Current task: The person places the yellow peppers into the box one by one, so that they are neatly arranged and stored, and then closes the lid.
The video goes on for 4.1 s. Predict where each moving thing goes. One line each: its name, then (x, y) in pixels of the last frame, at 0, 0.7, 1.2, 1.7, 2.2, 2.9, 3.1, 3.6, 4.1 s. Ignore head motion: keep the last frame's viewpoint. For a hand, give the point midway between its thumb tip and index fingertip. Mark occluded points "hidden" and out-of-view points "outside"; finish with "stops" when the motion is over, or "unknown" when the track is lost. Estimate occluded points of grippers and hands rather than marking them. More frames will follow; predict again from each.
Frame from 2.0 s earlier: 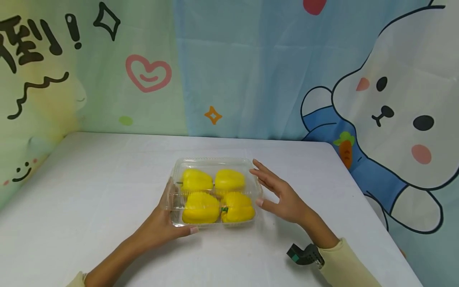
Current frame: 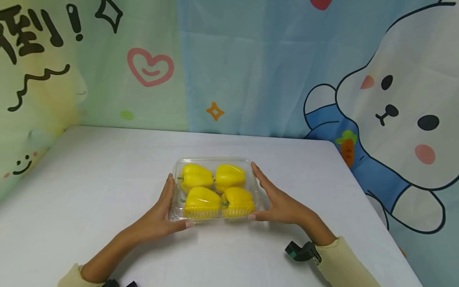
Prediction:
left hand: (189, 194) (186, 192) (181, 201) (181, 210) stops

